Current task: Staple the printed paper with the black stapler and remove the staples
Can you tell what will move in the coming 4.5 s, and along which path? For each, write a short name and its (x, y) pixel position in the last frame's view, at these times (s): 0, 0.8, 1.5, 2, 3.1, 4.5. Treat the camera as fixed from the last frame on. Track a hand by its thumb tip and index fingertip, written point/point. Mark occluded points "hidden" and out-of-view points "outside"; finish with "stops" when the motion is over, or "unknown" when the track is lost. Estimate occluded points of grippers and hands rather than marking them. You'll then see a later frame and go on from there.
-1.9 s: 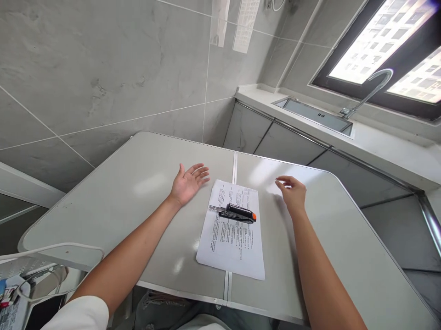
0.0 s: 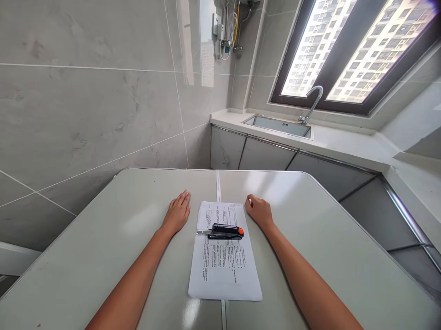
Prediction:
left hand: (189, 206)/(192, 195) (188, 202)/(190, 203) (197, 208)/(198, 203) (201, 210)/(205, 211) (210, 226)/(214, 223) (213, 231)/(216, 238)
right hand: (250, 201)/(248, 203) (245, 208)/(240, 213) (226, 231)/(224, 220) (227, 229)/(225, 221) (228, 229)/(226, 220) (226, 237)/(224, 227)

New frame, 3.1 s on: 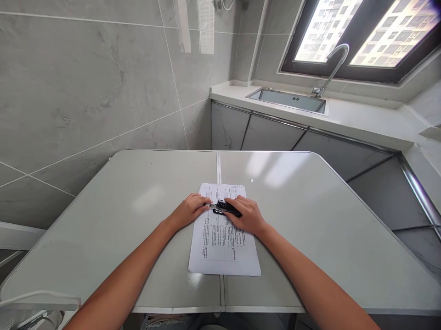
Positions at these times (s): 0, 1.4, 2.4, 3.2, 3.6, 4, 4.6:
black stapler with orange button: (227, 208) (228, 214) (225, 216) (255, 185) (255, 186) (249, 194) (244, 190)
left hand: (208, 207)/(212, 204) (211, 213)/(214, 219) (212, 214)/(210, 217) (206, 200)/(209, 191) (210, 206)/(211, 193) (207, 206)/(208, 193) (212, 215)/(217, 202)
right hand: (226, 211)/(225, 202) (225, 218)/(222, 208) (221, 219)/(220, 211) (251, 185)/(254, 181) (252, 187)/(254, 181) (243, 197)/(241, 189) (244, 191)/(238, 184)

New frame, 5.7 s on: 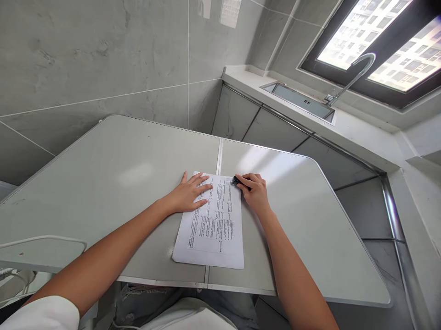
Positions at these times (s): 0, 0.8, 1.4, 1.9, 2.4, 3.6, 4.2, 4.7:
black stapler with orange button: (239, 183) (238, 183) (238, 183) (245, 180) (251, 180) (243, 211) (248, 213) (248, 213)
printed paper sheets: (211, 220) (211, 220) (210, 219) (210, 219) (211, 219) (247, 227) stops
left hand: (207, 200)/(213, 188) (206, 200)/(213, 188) (207, 200)/(213, 188) (206, 200)/(212, 188) (206, 199)/(212, 188) (198, 176)/(198, 184) (184, 165)/(175, 169) (172, 159)/(167, 164)
right hand: (240, 182)/(234, 177) (239, 182)/(232, 178) (239, 183)/(229, 180) (249, 182)/(243, 174) (257, 186)/(255, 180) (252, 219)/(249, 214) (269, 183)/(279, 193) (269, 180)/(281, 189)

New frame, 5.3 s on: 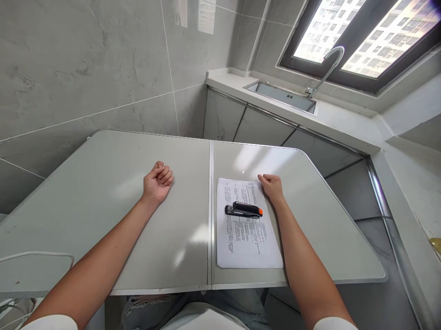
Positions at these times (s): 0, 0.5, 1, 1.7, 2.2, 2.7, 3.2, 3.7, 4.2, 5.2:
black stapler with orange button: (244, 210) (244, 210) (244, 210) (244, 210) (244, 210) (242, 209) (237, 211) (231, 211) (216, 212) (171, 214)
printed paper sheets: (246, 224) (246, 224) (246, 224) (246, 224) (246, 224) (246, 224) (243, 226) (237, 227) (220, 228) (171, 231)
left hand: (166, 170)/(160, 170) (170, 170)/(163, 172) (170, 170)/(159, 178) (171, 171)/(159, 178) (171, 172)/(158, 178) (171, 172)/(159, 179) (171, 172)/(159, 179) (172, 172)/(159, 179) (170, 172)/(158, 178) (139, 156)/(133, 171)
right hand: (260, 176)/(272, 183) (259, 177)/(271, 183) (259, 177)/(270, 183) (258, 178)/(270, 184) (253, 182)/(268, 188) (245, 218)/(242, 208) (239, 219)/(232, 210) (231, 220)/(227, 212) (214, 220)/(209, 213) (191, 188)/(188, 181)

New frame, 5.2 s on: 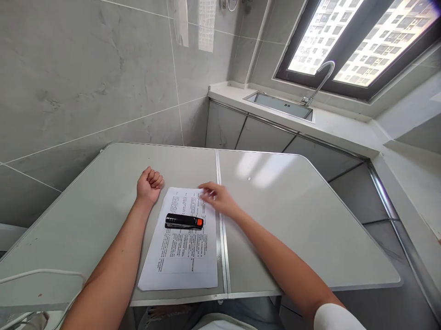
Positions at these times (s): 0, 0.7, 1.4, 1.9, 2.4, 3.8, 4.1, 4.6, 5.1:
tiny piece of staples: (249, 179) (242, 175) (211, 172) (188, 170) stops
right hand: (203, 196)/(199, 189) (244, 175)/(239, 175) (188, 170)/(185, 169) (223, 169)/(219, 171) (238, 183)/(236, 184) (234, 183)/(231, 184) (215, 195)/(213, 190) (214, 198)/(211, 190) (213, 197)/(213, 186)

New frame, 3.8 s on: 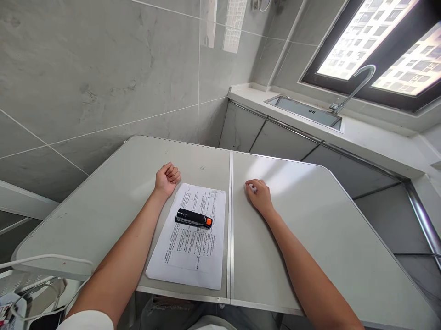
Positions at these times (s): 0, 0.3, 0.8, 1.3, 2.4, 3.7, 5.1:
black stapler with orange button: (194, 218) (194, 218) (194, 218) (194, 218) (215, 213) (231, 207) (236, 205)
printed paper sheets: (192, 236) (192, 236) (191, 235) (191, 235) (215, 228) (237, 225) (237, 225)
left hand: (174, 164)/(166, 175) (174, 164)/(166, 175) (174, 164)/(166, 175) (174, 164)/(166, 174) (175, 165)/(167, 174) (211, 184)/(207, 194) (222, 210)/(221, 205)
right hand: (248, 186)/(244, 187) (226, 196)/(225, 191) (226, 198)/(223, 190) (225, 198)/(226, 187) (233, 208)/(227, 211) (234, 211)/(233, 205) (257, 199)/(252, 211)

